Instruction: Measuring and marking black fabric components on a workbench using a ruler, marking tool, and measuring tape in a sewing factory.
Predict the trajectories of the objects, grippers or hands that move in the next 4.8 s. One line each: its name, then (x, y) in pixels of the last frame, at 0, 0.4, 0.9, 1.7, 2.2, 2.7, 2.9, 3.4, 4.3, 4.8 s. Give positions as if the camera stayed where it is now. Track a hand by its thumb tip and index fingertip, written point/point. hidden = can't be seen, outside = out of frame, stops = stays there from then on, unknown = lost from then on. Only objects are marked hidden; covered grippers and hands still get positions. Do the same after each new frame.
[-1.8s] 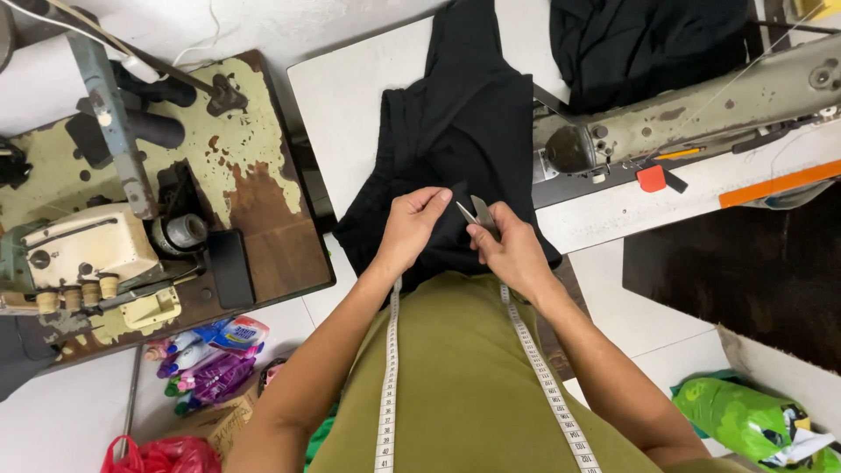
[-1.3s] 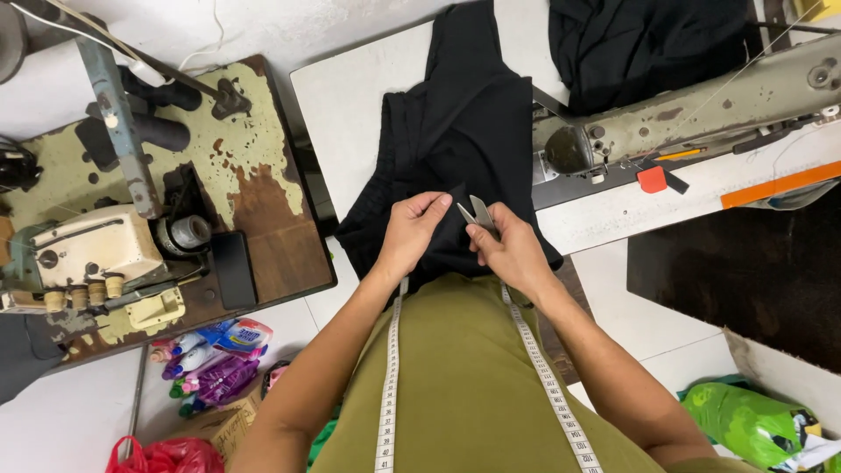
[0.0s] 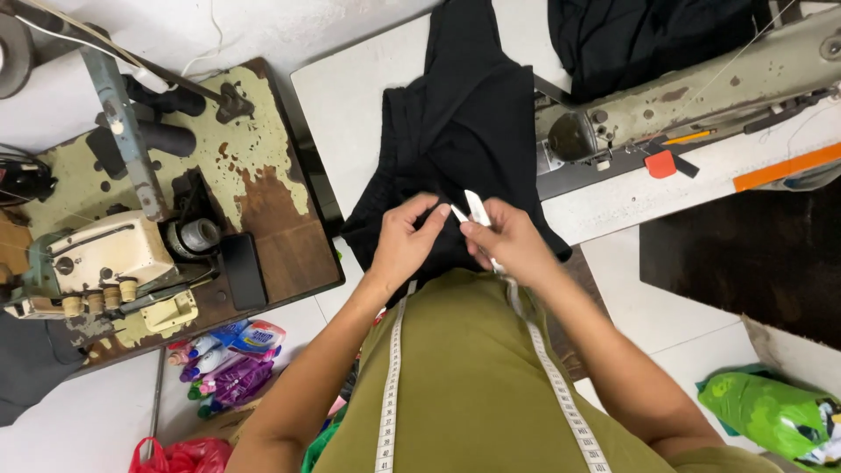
black trousers: (460, 147) (460, 148) (454, 149) (447, 146) (449, 151) (436, 142) stops
metal tailor's scissors: (490, 239) (489, 237) (486, 249) (482, 245) (459, 238) (498, 219) (488, 242) (455, 232) (452, 236) (475, 225)
left hand: (444, 207)/(450, 210) (444, 213)/(456, 206) (433, 236)/(439, 210) (432, 248)/(436, 215) (416, 226)/(420, 227) (444, 212)/(453, 179) (431, 237)/(439, 207) (409, 215)/(417, 195) (408, 216)/(418, 206) (401, 248)/(407, 212)
right hand: (467, 224)/(477, 229) (465, 222)/(470, 226) (454, 229)/(460, 230) (448, 220)/(455, 227) (423, 230)/(426, 232) (468, 204)/(473, 205) (454, 213)/(459, 217) (420, 221)/(425, 219) (415, 227)/(421, 224) (425, 222)/(434, 217)

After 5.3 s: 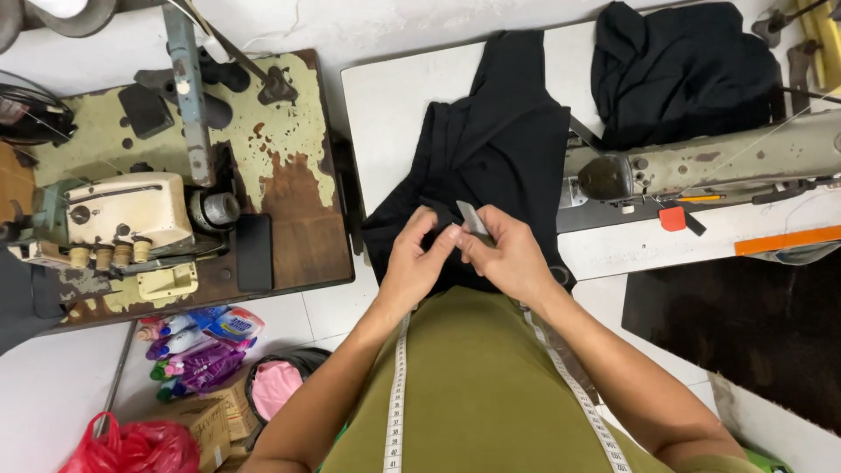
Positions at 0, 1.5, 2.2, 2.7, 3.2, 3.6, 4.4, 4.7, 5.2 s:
metal tailor's scissors: (499, 247) (511, 247) (502, 250) (516, 249) (505, 259) (529, 246) (513, 254) (505, 262) (519, 253)
left hand: (452, 230)/(454, 234) (446, 231)/(454, 209) (446, 223)/(455, 215) (455, 235)/(462, 217) (456, 240)/(464, 218) (454, 239)/(462, 218) (456, 237)/(453, 252) stops
right hand: (460, 237)/(464, 242) (465, 239)/(472, 238) (469, 234)/(475, 237) (477, 241)/(484, 245) (479, 241)/(489, 242) (480, 236)/(485, 233) (474, 244)/(481, 241) (473, 246)/(476, 248) (480, 236)/(486, 236)

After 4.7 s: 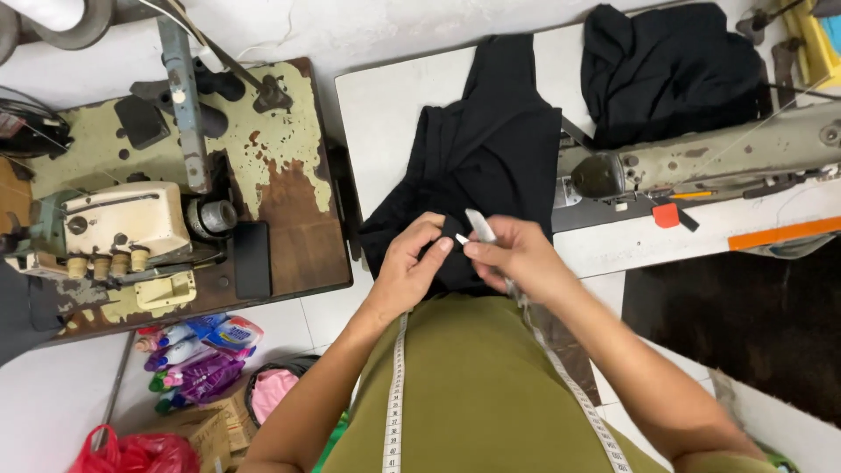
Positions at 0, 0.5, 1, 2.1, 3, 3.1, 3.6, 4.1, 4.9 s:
metal tailor's scissors: (502, 260) (515, 251) (516, 252) (495, 245) (489, 243) (488, 244) (498, 234) (472, 260) (476, 247)
left hand: (453, 236)/(445, 253) (452, 234)/(450, 250) (448, 239)/(458, 221) (432, 246)/(437, 222) (433, 229)/(440, 226) (432, 227)/(441, 220) (431, 249)/(438, 228) (426, 238)/(434, 218) (425, 236)/(429, 235)
right hand: (469, 245)/(473, 247) (477, 235)/(483, 235) (472, 238)/(478, 239) (456, 239)/(463, 238) (450, 237)/(451, 238) (450, 238)/(452, 238) (457, 224)/(460, 223) (439, 247)/(440, 245) (436, 247)/(437, 244)

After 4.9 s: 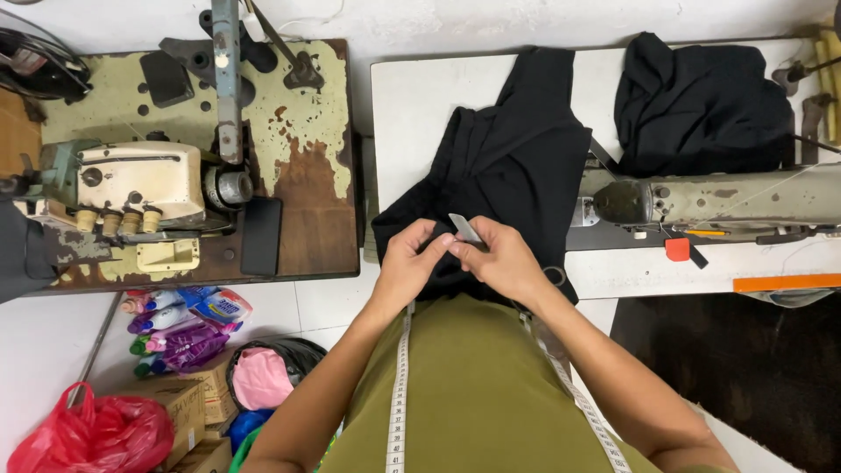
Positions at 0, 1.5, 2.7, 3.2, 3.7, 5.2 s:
black trousers: (506, 173) (505, 174) (503, 171) (505, 172) (505, 171) (496, 194)
metal tailor's scissors: (495, 256) (504, 256) (504, 249) (505, 253) (512, 260) (645, 256)
left hand: (446, 238)/(450, 238) (445, 244)/(450, 226) (444, 231)/(452, 217) (446, 216)/(453, 207) (476, 234)/(481, 218) (426, 238)/(426, 238)
right hand: (456, 250)/(456, 247) (465, 245)/(470, 247) (461, 242)/(467, 240) (474, 233)/(480, 235) (484, 231)/(486, 230) (604, 257)/(593, 241)

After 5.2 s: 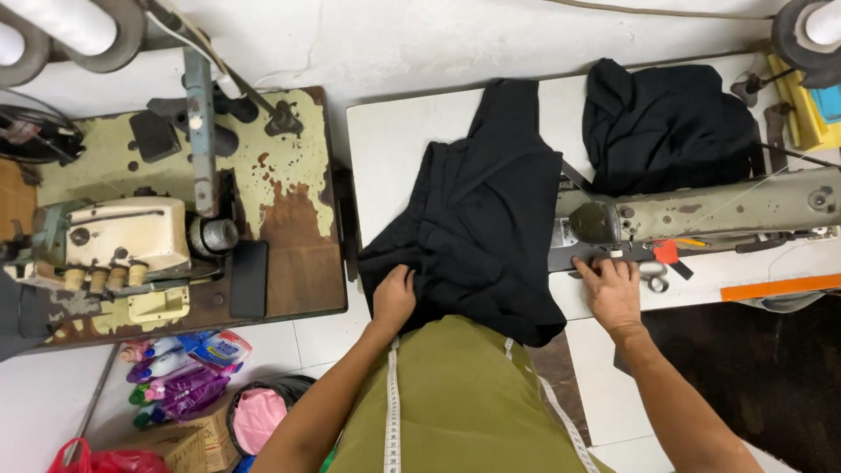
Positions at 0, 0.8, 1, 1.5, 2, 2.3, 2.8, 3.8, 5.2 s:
black trousers: (476, 223) (439, 191) (433, 178) (443, 173) (448, 174) (427, 191) (415, 188) (409, 213) (433, 216)
left hand: (410, 271)/(411, 270) (376, 190)/(376, 198) (487, 303)/(481, 307) (433, 215)/(403, 192) (365, 145)/(367, 147) (377, 162)/(359, 167) (403, 233)/(394, 228) (364, 250)/(363, 252) (465, 308)/(451, 279)
right hand: (589, 277)/(576, 262) (462, 207)/(467, 176) (482, 234)/(483, 248) (540, 376)/(534, 382) (552, 399)/(551, 400) (491, 383)/(497, 371) (475, 314)/(486, 291) (490, 303)/(499, 298) (497, 320)/(499, 323)

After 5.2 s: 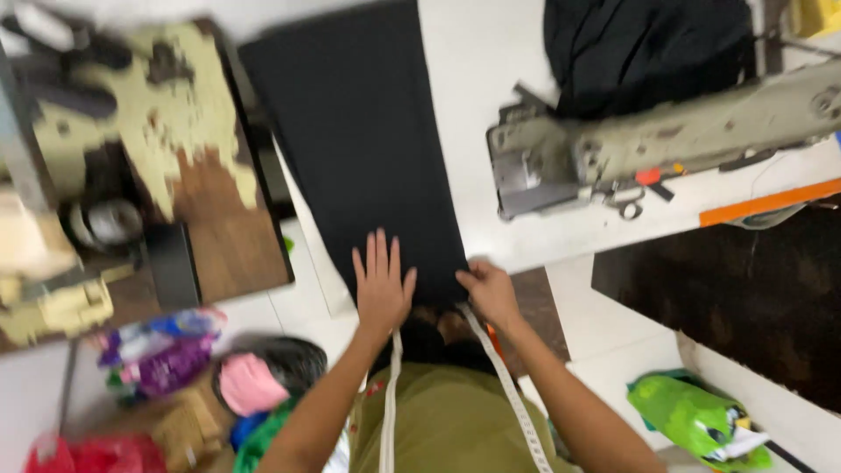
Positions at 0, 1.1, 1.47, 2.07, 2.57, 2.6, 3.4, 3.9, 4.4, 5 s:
black trousers: (371, 164) (390, 213) (382, 214) (382, 225) stops
white measuring tape: (390, 401) (390, 401) (390, 401) (390, 401) outside outside (553, 395) outside (442, 430) (438, 423)
left hand: (416, 269)/(398, 238) (362, 300)/(366, 297) (342, 308)/(341, 305) (363, 331)/(355, 322) (387, 358)/(394, 341) (380, 359)/(389, 340) outside (285, 340)/(282, 328) (450, 269)/(446, 266) (447, 272)/(441, 271)
right hand: (458, 273)/(461, 275) (472, 271)/(474, 272) (469, 276)/(479, 275) (476, 302)/(463, 286) (481, 310)/(463, 289) (481, 309)/(463, 288) (477, 308)/(458, 289) (473, 317)/(459, 288) (467, 313)/(462, 280) (471, 302)/(462, 280)

